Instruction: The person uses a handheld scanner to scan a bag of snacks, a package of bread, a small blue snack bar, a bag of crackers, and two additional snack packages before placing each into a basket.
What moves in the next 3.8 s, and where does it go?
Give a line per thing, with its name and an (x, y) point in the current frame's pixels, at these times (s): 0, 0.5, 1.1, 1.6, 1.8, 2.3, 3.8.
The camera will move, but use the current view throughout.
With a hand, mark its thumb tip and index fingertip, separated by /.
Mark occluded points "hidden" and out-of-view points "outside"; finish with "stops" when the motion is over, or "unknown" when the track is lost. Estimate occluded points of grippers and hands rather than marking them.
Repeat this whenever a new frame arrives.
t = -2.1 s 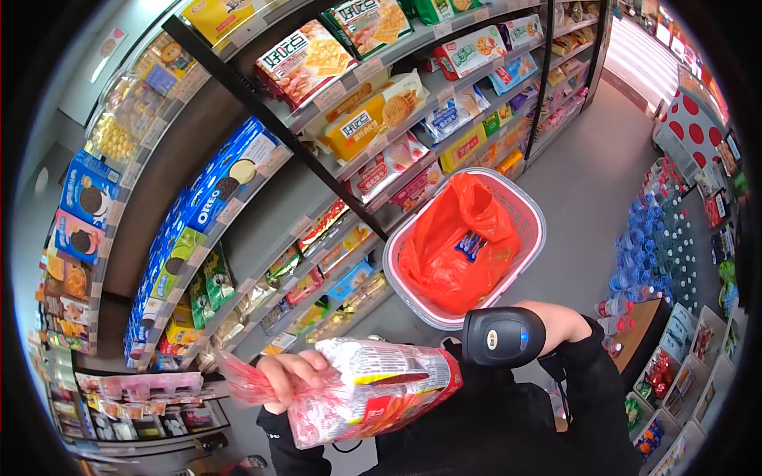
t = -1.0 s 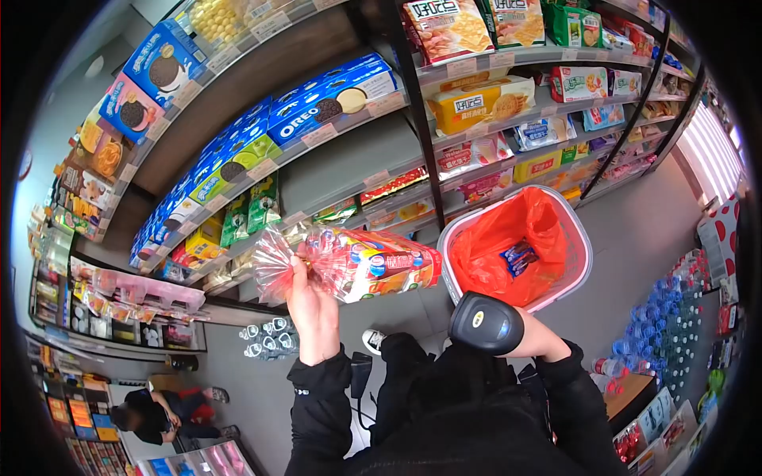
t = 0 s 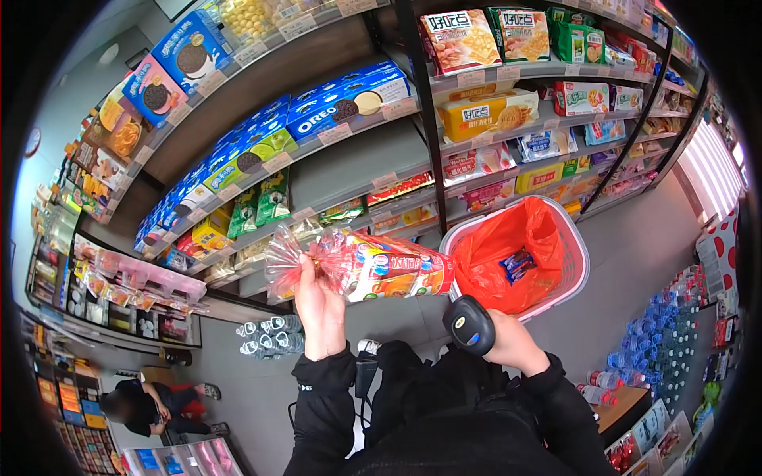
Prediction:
black handheld barcode scanner: (469, 325) (462, 329) (459, 331) (457, 329) (458, 324) (450, 274) (418, 213)
red and clear bag of bread: (379, 267) (366, 269) (365, 269) (355, 265) (352, 261) (327, 247) (346, 213)
left hand: (301, 257)/(308, 245) (296, 259)/(297, 249) (302, 261)/(301, 251) (300, 257)/(298, 249) (300, 252)/(299, 241) (287, 235)/(293, 220) (322, 170)/(326, 170)
right hand: (475, 343)/(478, 323) (470, 345)/(472, 326) (465, 350)/(467, 326) (460, 346)/(469, 328) (458, 343)/(464, 320) (440, 310)/(438, 273) (419, 225)/(412, 214)

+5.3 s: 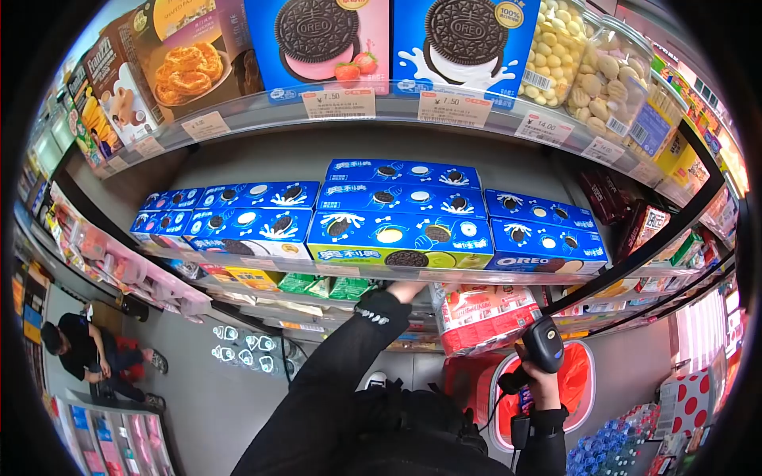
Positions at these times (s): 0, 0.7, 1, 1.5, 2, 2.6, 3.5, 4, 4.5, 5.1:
black handheld barcode scanner: (543, 345) (533, 351) (496, 331) (467, 314) (489, 379) (556, 448) (551, 440) (528, 452) (535, 463) (567, 451)
red and clear bag of bread: (486, 315) (477, 310) (443, 299) (411, 292) (431, 282) stops
left hand: (439, 263)/(439, 248) (441, 320)/(431, 288) (413, 304)/(409, 285) (388, 298)/(384, 286) (392, 369)/(397, 349) (499, 428)/(502, 410) (484, 412)/(486, 398) (428, 397)/(430, 386) (432, 396)/(434, 386) (491, 399)/(492, 387)
right hand: (522, 367)/(533, 341) (511, 375)/(524, 349) (482, 356)/(493, 316) (456, 338)/(463, 298) (482, 403)/(484, 380) (546, 465)/(555, 446) (536, 456)/(548, 438) (508, 465)/(526, 447) (513, 474)/(530, 461) (548, 458)/(557, 448)

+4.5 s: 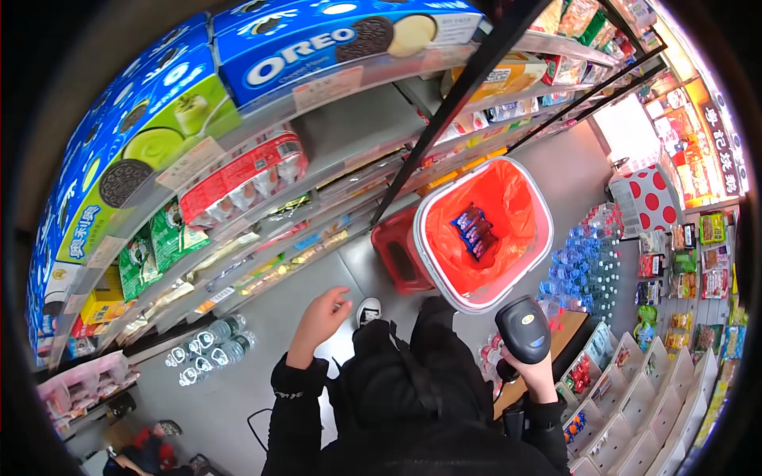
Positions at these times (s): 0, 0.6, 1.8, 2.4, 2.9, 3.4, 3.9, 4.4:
black handheld barcode scanner: (523, 330) (555, 297) (580, 289) (574, 267) (554, 276) (507, 323) (485, 355) (486, 381)
small blue snack pack: (467, 219) (467, 219) hidden (472, 236) (492, 247) (439, 289) (415, 319) (415, 342)
left hand: (350, 304)/(346, 291) (420, 273)/(414, 257) (498, 228)/(492, 224) (481, 234)/(469, 233) (487, 229)/(504, 245) (436, 261)/(462, 288) (410, 293)/(441, 315) (415, 318)/(441, 344)
right hand: (502, 354)/(515, 328) (536, 316)/(540, 297) (574, 296)/(573, 290) (569, 277)/(567, 266) (554, 297)/(549, 269) (513, 344)/(506, 313) (491, 375)/(488, 351) (496, 399)/(495, 378)

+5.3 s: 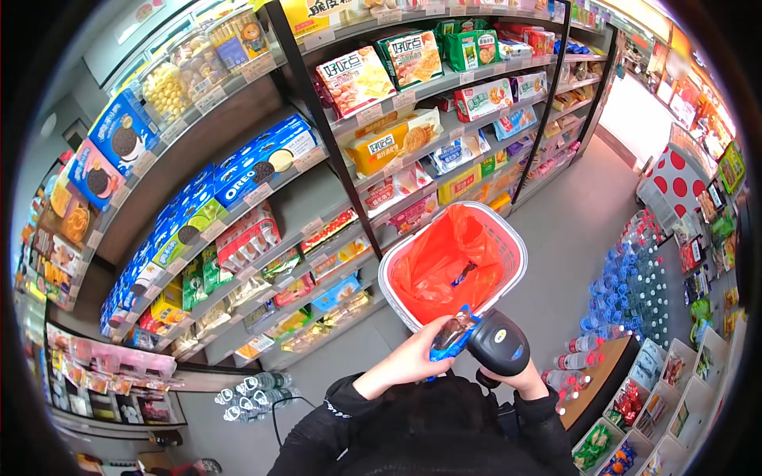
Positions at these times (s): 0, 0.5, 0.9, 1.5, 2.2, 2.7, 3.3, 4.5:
black handheld barcode scanner: (498, 343) (509, 337) (465, 309) (436, 297) (490, 327) (498, 363) (490, 405) (520, 385)
small blue snack pack: (454, 334) (459, 325) (351, 237) (314, 188) (302, 188) stops
small blue snack pack: (463, 274) (463, 274) (463, 274) (463, 274) (463, 274) (463, 274) (461, 286) (428, 272)
left hand: (451, 361)/(450, 317) (447, 345)/(446, 307) (346, 260)/(344, 230) (300, 196)/(301, 175) (353, 229)/(352, 211) (434, 276)/(434, 274) (459, 284)/(455, 283) (425, 266)/(435, 272)
right hand: (479, 373)/(488, 328) (490, 365)/(495, 323) (446, 333)/(451, 295) (422, 316)/(433, 282) (475, 347)/(487, 308) (479, 379)/(494, 354) (476, 400)/(499, 394) (496, 392)/(513, 384)

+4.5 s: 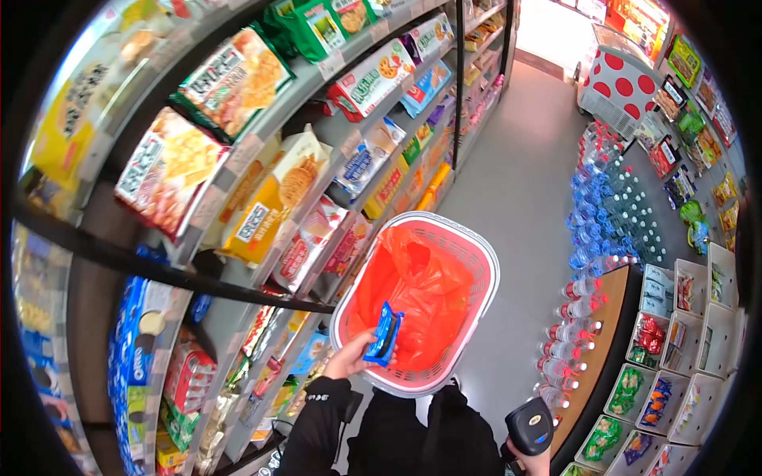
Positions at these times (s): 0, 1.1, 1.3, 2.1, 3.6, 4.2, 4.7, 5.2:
black handheld barcode scanner: (530, 426) (482, 445) (482, 442) (405, 421) hidden hidden (519, 440) (485, 420)
small blue snack pack: (383, 334) (412, 435) (412, 431) (213, 324) (208, 309) stops
small blue snack pack: hidden hidden hidden hidden hidden hidden (397, 313) (370, 396)
left hand: (377, 336)/(392, 334) (394, 425)/(426, 423) (396, 421)/(426, 422) (221, 340)/(203, 318) (434, 304)/(432, 302) (425, 331)/(423, 329) (393, 329)/(393, 321) (357, 404)/(386, 372)
right hand: (505, 444)/(522, 424) (493, 461)/(480, 442) (493, 460)/(481, 439) (413, 443)/(399, 417) unknown

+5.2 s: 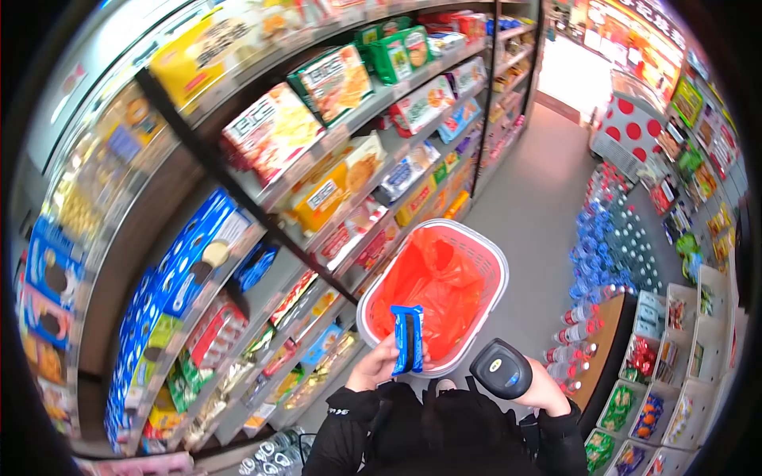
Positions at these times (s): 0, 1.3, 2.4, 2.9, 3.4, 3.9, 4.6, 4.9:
black handheld barcode scanner: (501, 369) (479, 412) (370, 360) (391, 353) (424, 361) (437, 399) (387, 451) outside
small blue snack pack: (407, 340) (416, 404) (305, 321) (279, 268) (261, 267) stops
left hand: (395, 347)/(418, 327) (408, 402)/(437, 398) (304, 332)/(296, 314) (272, 284)/(254, 261) (272, 291)/(255, 276) (374, 415)/(370, 406) (328, 466)/(322, 456) outside
right hand: (502, 391)/(498, 361) (491, 430)/(475, 406) (379, 380)/(366, 350) (395, 373)/(387, 345) (427, 382)/(420, 352) (444, 415)/(433, 394) (397, 467)/(387, 449) outside

